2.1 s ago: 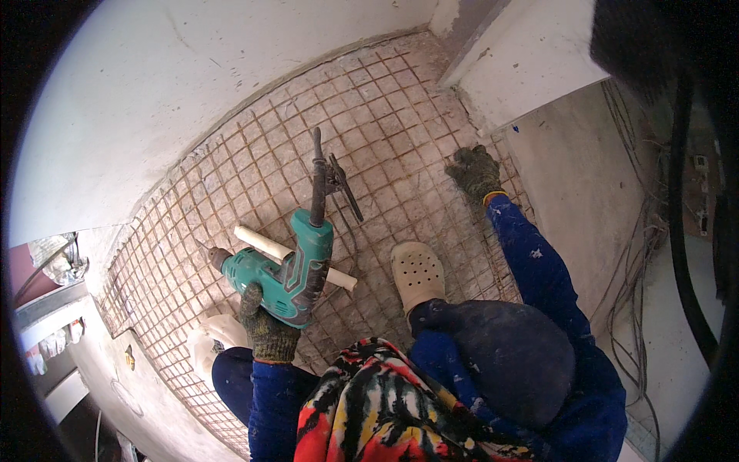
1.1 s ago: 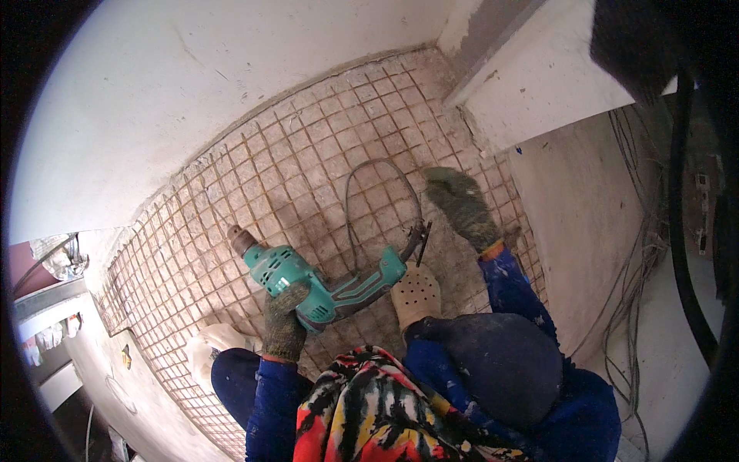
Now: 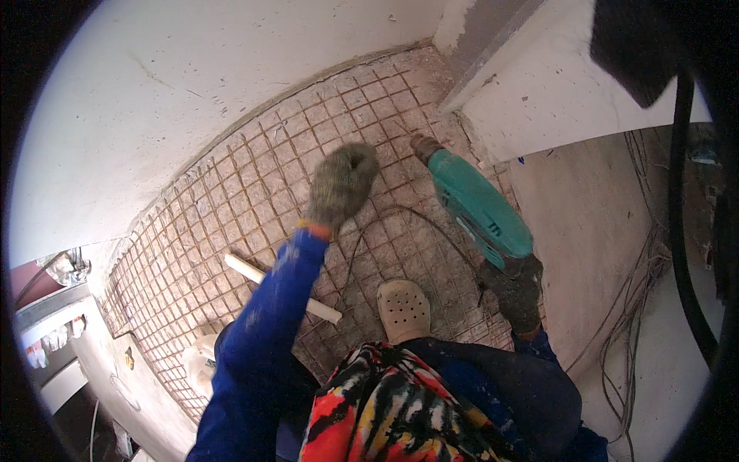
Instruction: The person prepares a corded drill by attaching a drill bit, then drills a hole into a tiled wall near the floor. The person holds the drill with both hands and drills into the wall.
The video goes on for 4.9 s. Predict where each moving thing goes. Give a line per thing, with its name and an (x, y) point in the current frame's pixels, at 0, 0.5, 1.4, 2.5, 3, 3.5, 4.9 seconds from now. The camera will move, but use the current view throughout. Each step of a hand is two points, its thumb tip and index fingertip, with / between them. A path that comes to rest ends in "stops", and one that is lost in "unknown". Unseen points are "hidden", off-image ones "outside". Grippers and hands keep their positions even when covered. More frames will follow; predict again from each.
teal corded electric drill: (482, 214) (496, 223) (486, 194) (506, 235) (507, 229) (502, 232) hidden
left hand: (378, 161)/(369, 152) (378, 155)/(363, 122) (385, 174)/(371, 140) (391, 145)/(374, 115) (389, 150)/(370, 114) (375, 191)/(359, 155) (386, 276)/(386, 264)
right hand: (479, 275)/(489, 254) (496, 278)/(508, 260) (492, 253)/(495, 232) (504, 291)/(508, 273) stops

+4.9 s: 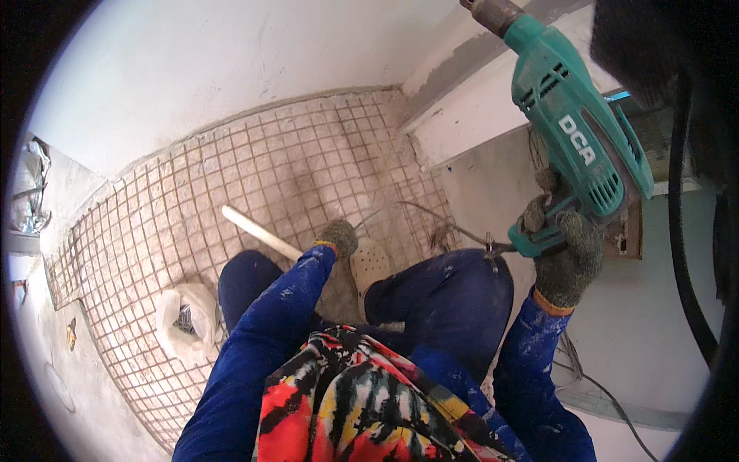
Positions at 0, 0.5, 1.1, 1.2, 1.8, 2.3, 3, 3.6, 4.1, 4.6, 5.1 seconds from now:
teal corded electric drill: (575, 129) (524, 154) (541, 165) (552, 153) (497, 137) (518, 158) (536, 167) (438, 129) (449, 75) (426, 69) (406, 91)
left hand: (350, 247)/(349, 241) (357, 288)/(354, 279) (374, 253)/(361, 248) (375, 238)/(359, 244) (359, 234)/(345, 238) (369, 194)/(354, 172) (366, 182)/(357, 153) (359, 192)/(346, 167) (366, 177)/(356, 153) (353, 155)/(350, 144) (374, 136)/(360, 118)
right hand: (561, 218)/(556, 175) (522, 230)/(520, 184) (534, 240)/(526, 202) (545, 239)/(532, 193) (519, 217)/(509, 182) (529, 231)/(524, 207) (470, 218)/(465, 207) (465, 148)/(459, 150) (472, 94)/(458, 103) (444, 84)/(443, 89) (418, 108)/(421, 108)

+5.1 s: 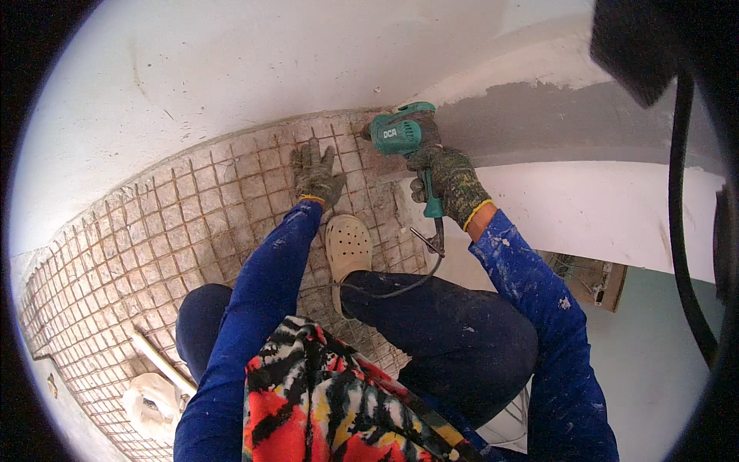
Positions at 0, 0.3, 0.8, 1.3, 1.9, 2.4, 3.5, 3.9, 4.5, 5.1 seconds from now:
teal corded electric drill: (401, 133) (394, 132) (392, 123) (388, 117) (401, 117) stops
left hand: (346, 177)/(331, 148) (344, 179)/(330, 148) (344, 180)/(330, 148) (383, 149)/(373, 137) (375, 104)/(400, 110) (376, 108)/(399, 107) (368, 111)/(399, 108) stops
right hand: (413, 165)/(417, 162) (403, 164)/(409, 161) (406, 150)/(406, 151) (408, 145)/(402, 140) (414, 148)/(412, 147) (420, 160)/(407, 147) (412, 151)/(405, 151) stops

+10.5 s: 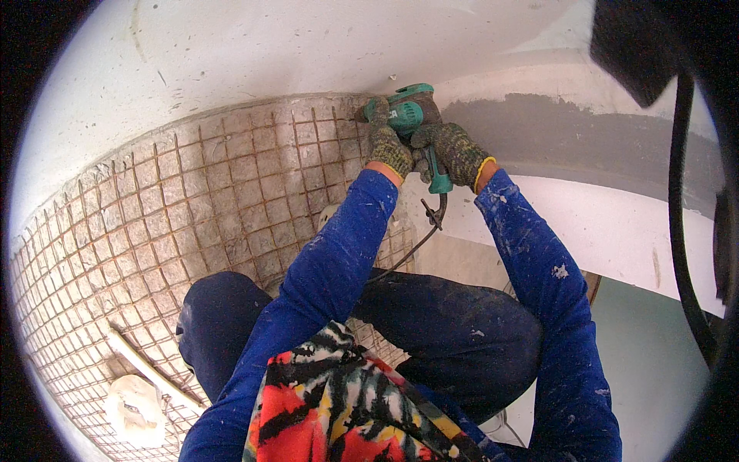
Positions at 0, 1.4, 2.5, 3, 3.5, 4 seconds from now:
teal corded electric drill: (403, 113) (399, 113) (418, 107) (495, 154) (621, 279) (614, 288)
left hand: (374, 99)/(402, 100) (370, 99)/(400, 99) (408, 94)/(431, 100) (482, 131)/(492, 123) (626, 270)/(616, 235) (627, 293)/(619, 266)
right hand: (420, 153)/(407, 146) (419, 154)/(407, 145) (426, 143)/(422, 138) (501, 208)/(493, 200) (608, 331)/(601, 310) (593, 338)/(586, 326)

